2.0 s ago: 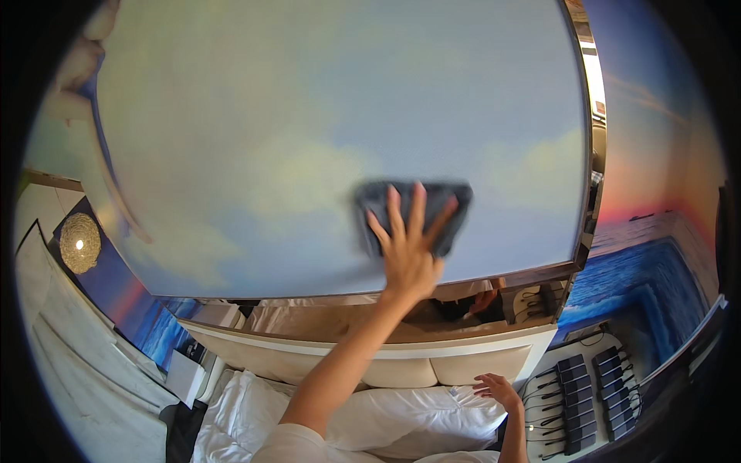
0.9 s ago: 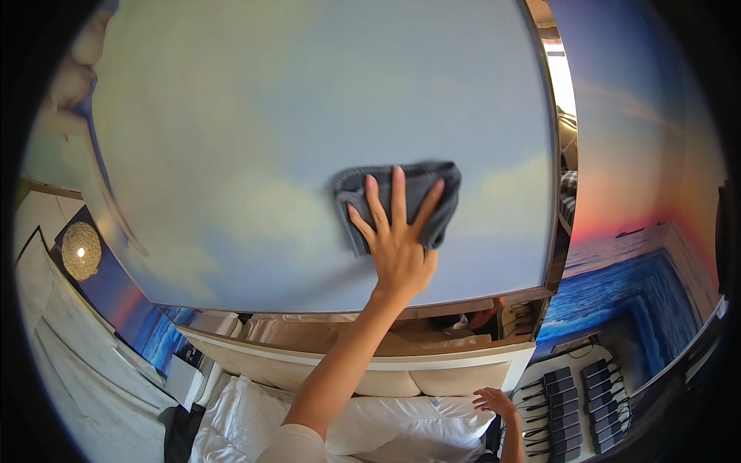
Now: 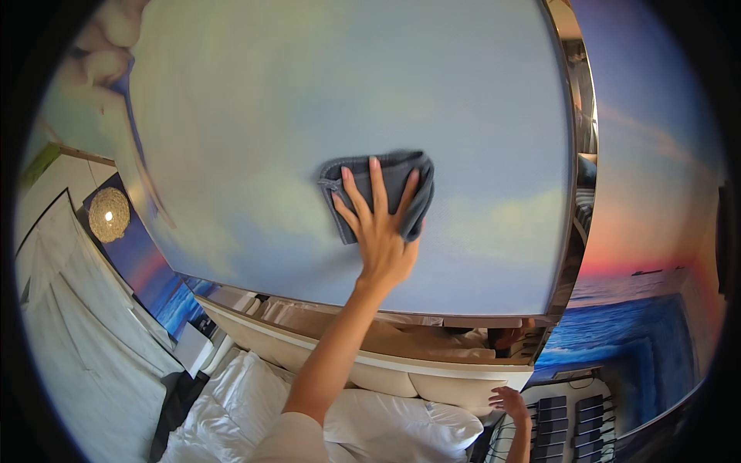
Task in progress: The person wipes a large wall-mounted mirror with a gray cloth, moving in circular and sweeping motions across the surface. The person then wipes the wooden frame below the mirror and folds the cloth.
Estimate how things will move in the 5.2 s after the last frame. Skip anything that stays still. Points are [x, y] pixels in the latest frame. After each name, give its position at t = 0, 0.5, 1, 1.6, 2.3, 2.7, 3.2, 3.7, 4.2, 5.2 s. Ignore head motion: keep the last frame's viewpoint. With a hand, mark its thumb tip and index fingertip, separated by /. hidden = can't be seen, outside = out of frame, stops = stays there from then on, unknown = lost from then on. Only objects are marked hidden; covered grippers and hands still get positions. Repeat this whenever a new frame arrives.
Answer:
gray cloth: [377, 194] [451, 177] [503, 228] [521, 276] [424, 289] [385, 282] [437, 277] [504, 258] [509, 205] [474, 276]
left hand: [423, 223]/[413, 186] [486, 225]/[512, 175] [530, 256]/[547, 206] [534, 303]/[555, 270] [432, 314]/[458, 293] [403, 293]/[415, 266] [455, 298]/[474, 265] [520, 289]/[544, 248] [544, 239]/[551, 194] [491, 309]/[511, 279]
right hand: [496, 390]/[489, 394] [488, 389]/[479, 392] [502, 399]/[493, 402] [500, 416]/[491, 419] [439, 398]/[433, 400] [447, 399]/[440, 401] [467, 400]/[455, 411] [474, 410]/[468, 421] [490, 402]/[483, 410] [462, 420]/[456, 422]

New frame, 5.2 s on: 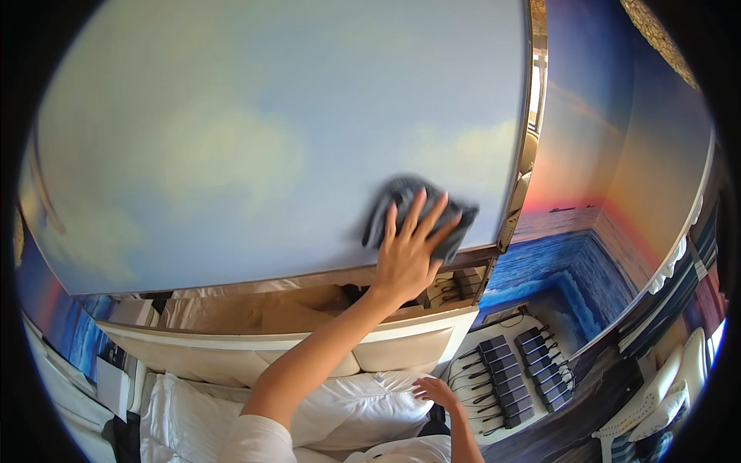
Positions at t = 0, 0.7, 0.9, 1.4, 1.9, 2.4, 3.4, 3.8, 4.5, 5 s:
gray cloth: [419, 218] [418, 199] [445, 246] [456, 204] [434, 208] [266, 144] [450, 152] [456, 196] [305, 226] [321, 205]
left hand: [441, 250]/[460, 214] [448, 234]/[460, 199] [470, 265]/[477, 234] [490, 232]/[486, 197] [458, 237]/[470, 199] [312, 161]/[304, 122] [484, 189]/[494, 145] [481, 231]/[494, 190] [330, 249]/[337, 217] [354, 216]/[355, 177]
right hand: [419, 380]/[412, 385] [449, 368]/[442, 373] [456, 372]/[448, 377] [457, 380]/[449, 387] [426, 371]/[419, 378] [383, 376]/[378, 381] [447, 357]/[440, 363] [450, 365]/[442, 372] [406, 380]/[402, 384] [424, 346]/[415, 350]

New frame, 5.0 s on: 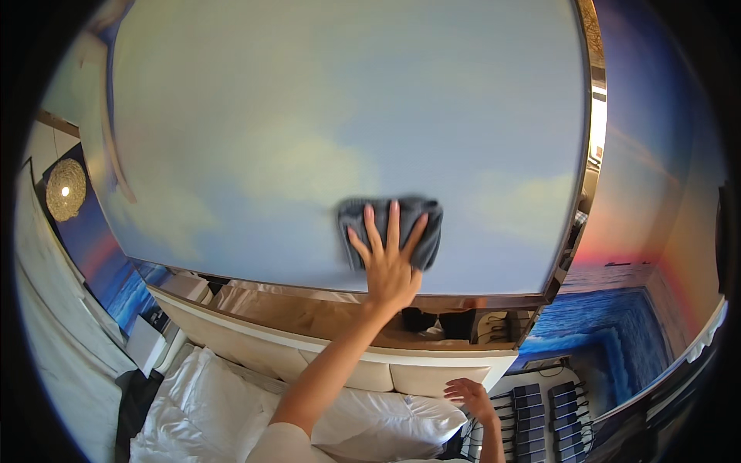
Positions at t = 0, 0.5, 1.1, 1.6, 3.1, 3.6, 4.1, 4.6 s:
gray cloth: [389, 231] [493, 182] [492, 280] [401, 237] [509, 283] [392, 244] [437, 234] [517, 274]
left hand: [418, 246]/[423, 211] [511, 221]/[530, 175] [504, 302]/[528, 272] [409, 271]/[431, 245] [521, 308]/[540, 284] [407, 276]/[429, 250] [447, 253]/[470, 215] [530, 299]/[545, 269]
right hand: [459, 379]/[450, 382] [504, 374]/[492, 379] [503, 402]/[492, 406] [434, 398]/[427, 399] [505, 405]/[497, 407] [475, 390]/[469, 393] [442, 405]/[436, 406] [487, 421]/[480, 423]

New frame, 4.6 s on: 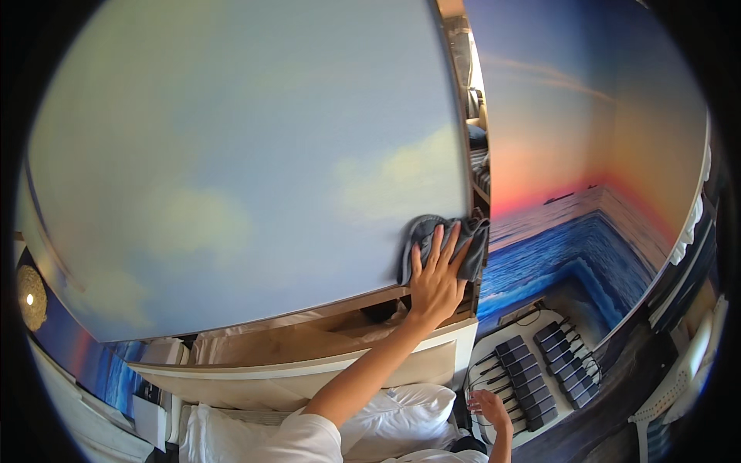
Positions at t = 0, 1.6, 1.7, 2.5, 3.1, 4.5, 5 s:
gray cloth: [445, 247] [452, 277] [471, 259] [468, 264] [418, 287] [439, 277] [449, 283]
left hand: [467, 267]/[473, 233] [366, 382]/[380, 380] [356, 374]/[370, 373] [397, 381]/[409, 382] [348, 388]/[361, 386] [364, 392]/[374, 391] [186, 442]/[173, 424]
right hand: [478, 391]/[472, 394] [417, 292]/[443, 267] [443, 276]/[475, 255] [442, 285]/[470, 260] [404, 305]/[401, 283] [421, 294]/[434, 268] [442, 300]/[458, 274]

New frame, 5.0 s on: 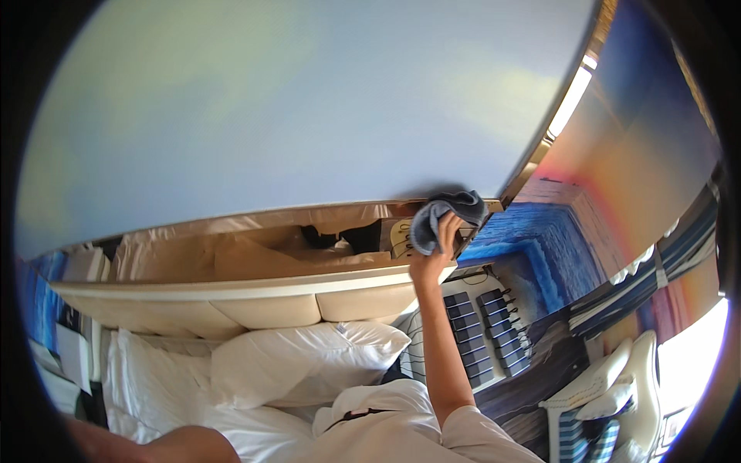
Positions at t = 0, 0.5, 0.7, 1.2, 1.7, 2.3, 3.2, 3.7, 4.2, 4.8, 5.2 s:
gray cloth: [446, 218] [397, 217] [487, 220] [460, 206] [372, 220] [457, 216] [440, 219] [450, 210] [409, 209] [333, 219] [437, 215]
right hand: [433, 234]/[459, 211] [412, 235]/[421, 205] [460, 237]/[467, 221] [434, 228]/[457, 197] [373, 251]/[378, 219] [439, 236]/[451, 216] [422, 237]/[427, 222] [422, 233]/[432, 210] [388, 231]/[390, 213] [335, 241]/[331, 224] [424, 226]/[431, 213]

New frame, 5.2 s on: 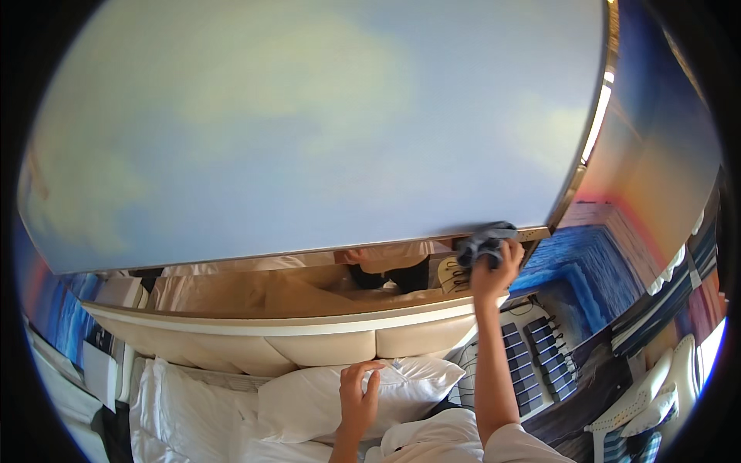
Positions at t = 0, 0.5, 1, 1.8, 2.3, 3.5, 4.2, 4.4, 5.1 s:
gray cloth: [485, 244] [519, 236] [480, 263] [506, 247] [500, 259] [502, 245] [497, 285] [511, 249] [496, 293]
left hand: [381, 374]/[383, 368] [422, 372]/[427, 366] [430, 367]/[432, 362] [420, 365]/[423, 360] [421, 367]/[424, 361] [440, 367]/[442, 362] [444, 375]/[443, 365] [437, 376]/[437, 365] [434, 377]/[434, 365]
right hand: [474, 256]/[481, 243] [524, 242]/[533, 233] [492, 264]/[501, 257] [502, 253]/[515, 243] [500, 270]/[507, 262] [500, 254]/[505, 244] [495, 279]/[505, 273] [507, 252]/[511, 247] [489, 282]/[501, 278]

